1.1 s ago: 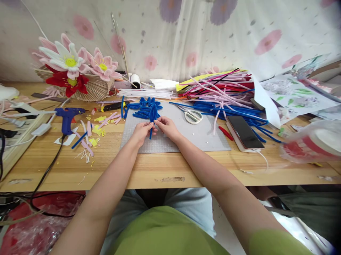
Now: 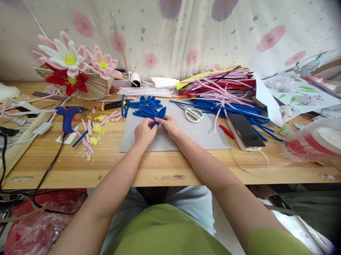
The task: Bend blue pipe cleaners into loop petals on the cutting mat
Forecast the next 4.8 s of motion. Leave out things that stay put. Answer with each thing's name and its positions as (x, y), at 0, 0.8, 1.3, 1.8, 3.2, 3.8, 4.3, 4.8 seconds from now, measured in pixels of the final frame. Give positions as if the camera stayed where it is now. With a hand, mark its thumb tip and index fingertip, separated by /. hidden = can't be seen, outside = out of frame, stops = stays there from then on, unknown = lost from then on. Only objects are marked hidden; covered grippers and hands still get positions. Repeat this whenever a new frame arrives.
blue pipe cleaner petal: (160, 115) (159, 118) (162, 114) (162, 114) (160, 117) (159, 121) (155, 124) (155, 125)
left hand: (157, 125)/(155, 124) (154, 125)/(156, 125) (158, 123)/(155, 117) (156, 123)/(156, 123) (159, 124)/(160, 126) stops
right hand: (154, 118)/(159, 120) (153, 121)/(158, 123) (157, 115)/(160, 119) (156, 117)/(160, 120) (156, 119)/(159, 120) (160, 112)/(163, 119) (156, 119)/(159, 122) (155, 118)/(158, 121)

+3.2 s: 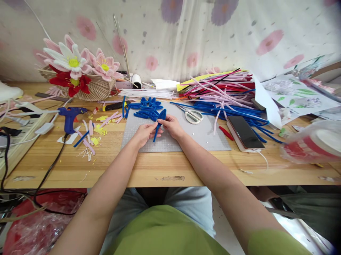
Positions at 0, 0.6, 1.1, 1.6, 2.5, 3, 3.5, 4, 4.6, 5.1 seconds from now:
blue pipe cleaner petal: (161, 118) (159, 122) (156, 125) (156, 126) (152, 125) (150, 124) (151, 123) (153, 127) stops
left hand: (160, 125)/(160, 127) (161, 127)/(159, 130) (160, 127)/(160, 129) (159, 128)/(160, 129) (132, 110)/(129, 111) (154, 116)/(150, 123) (155, 117)/(154, 124) (154, 120)/(152, 121) (154, 124)/(149, 126) (154, 123)/(148, 127)
right hand: (157, 120)/(160, 121) (161, 113)/(164, 120) (156, 120)/(160, 123) (156, 119)/(159, 122) unknown

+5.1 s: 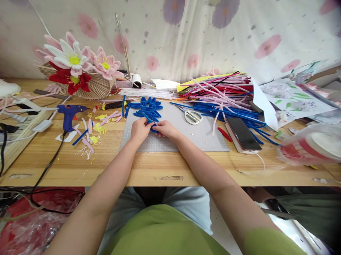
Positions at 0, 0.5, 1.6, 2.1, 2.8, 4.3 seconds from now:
blue pipe cleaner petal: (153, 127) (151, 126) (157, 123) (161, 124) (162, 116) (159, 121)
left hand: (153, 123)/(147, 127) (152, 120)/(146, 125) (154, 131)/(157, 130) (161, 132)/(157, 136) (163, 125)/(161, 126) (162, 124)/(160, 126)
right hand: (152, 128)/(156, 130) (150, 126)/(154, 131) (162, 121)/(166, 122) (157, 123)/(161, 124) (156, 116)/(161, 122) (157, 113)/(159, 116)

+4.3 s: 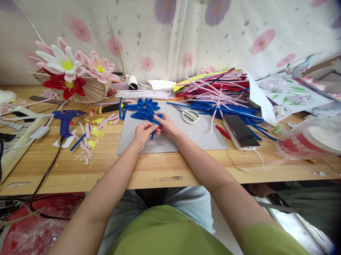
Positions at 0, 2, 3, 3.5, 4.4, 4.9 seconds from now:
blue pipe cleaner petal: (157, 122) (168, 115) (165, 112) stops
long blue pipe cleaner: hidden hidden hidden (186, 110) (171, 119) (157, 106)
left hand: (159, 126)/(157, 127) (164, 120)/(166, 118) (139, 118)/(142, 120) (128, 116)/(132, 117) (139, 120)/(142, 118) (151, 122)/(154, 124)

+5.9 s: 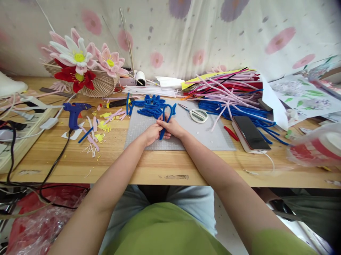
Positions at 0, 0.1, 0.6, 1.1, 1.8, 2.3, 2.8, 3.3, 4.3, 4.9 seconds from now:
long blue pipe cleaner: (166, 117) (166, 117) (165, 114) (165, 119) (166, 120) (167, 122) (166, 123) (166, 124) (155, 123) (153, 114)
left hand: (165, 126)/(170, 125) (165, 126)/(170, 125) (163, 125)/(164, 125) (166, 130)/(169, 131) (162, 131)/(166, 131) (162, 133)/(167, 133) (163, 133)/(168, 133) (164, 133)/(168, 134) (148, 121)/(147, 122) (156, 118)/(152, 115)
right hand: (156, 122)/(162, 120) (156, 122)/(162, 120) (162, 120)/(161, 119) (161, 122)/(164, 122) (175, 109)/(172, 109) (173, 110)/(171, 109) (173, 108)/(173, 110) (175, 109)/(176, 111) (167, 124)/(165, 123) (161, 126)/(161, 125)

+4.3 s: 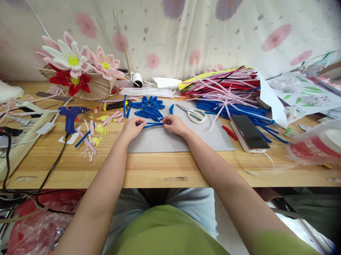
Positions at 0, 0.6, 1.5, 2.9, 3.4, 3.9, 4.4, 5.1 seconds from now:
long blue pipe cleaner: (153, 125) (150, 115) (153, 115) (136, 109) (134, 109) (131, 115) (145, 116) (151, 120)
left hand: (146, 123)/(145, 124) (153, 120)/(149, 117) (154, 123)/(154, 120) (137, 115)/(135, 115) (135, 116)/(134, 116) (140, 117)/(137, 115) (149, 125)/(149, 119) (151, 120)/(148, 122)
right hand: (165, 125)/(162, 125) (159, 128)/(159, 126) (154, 125)/(155, 125) (160, 119)/(159, 118) (159, 115)/(157, 114) (156, 117)/(157, 115) stops

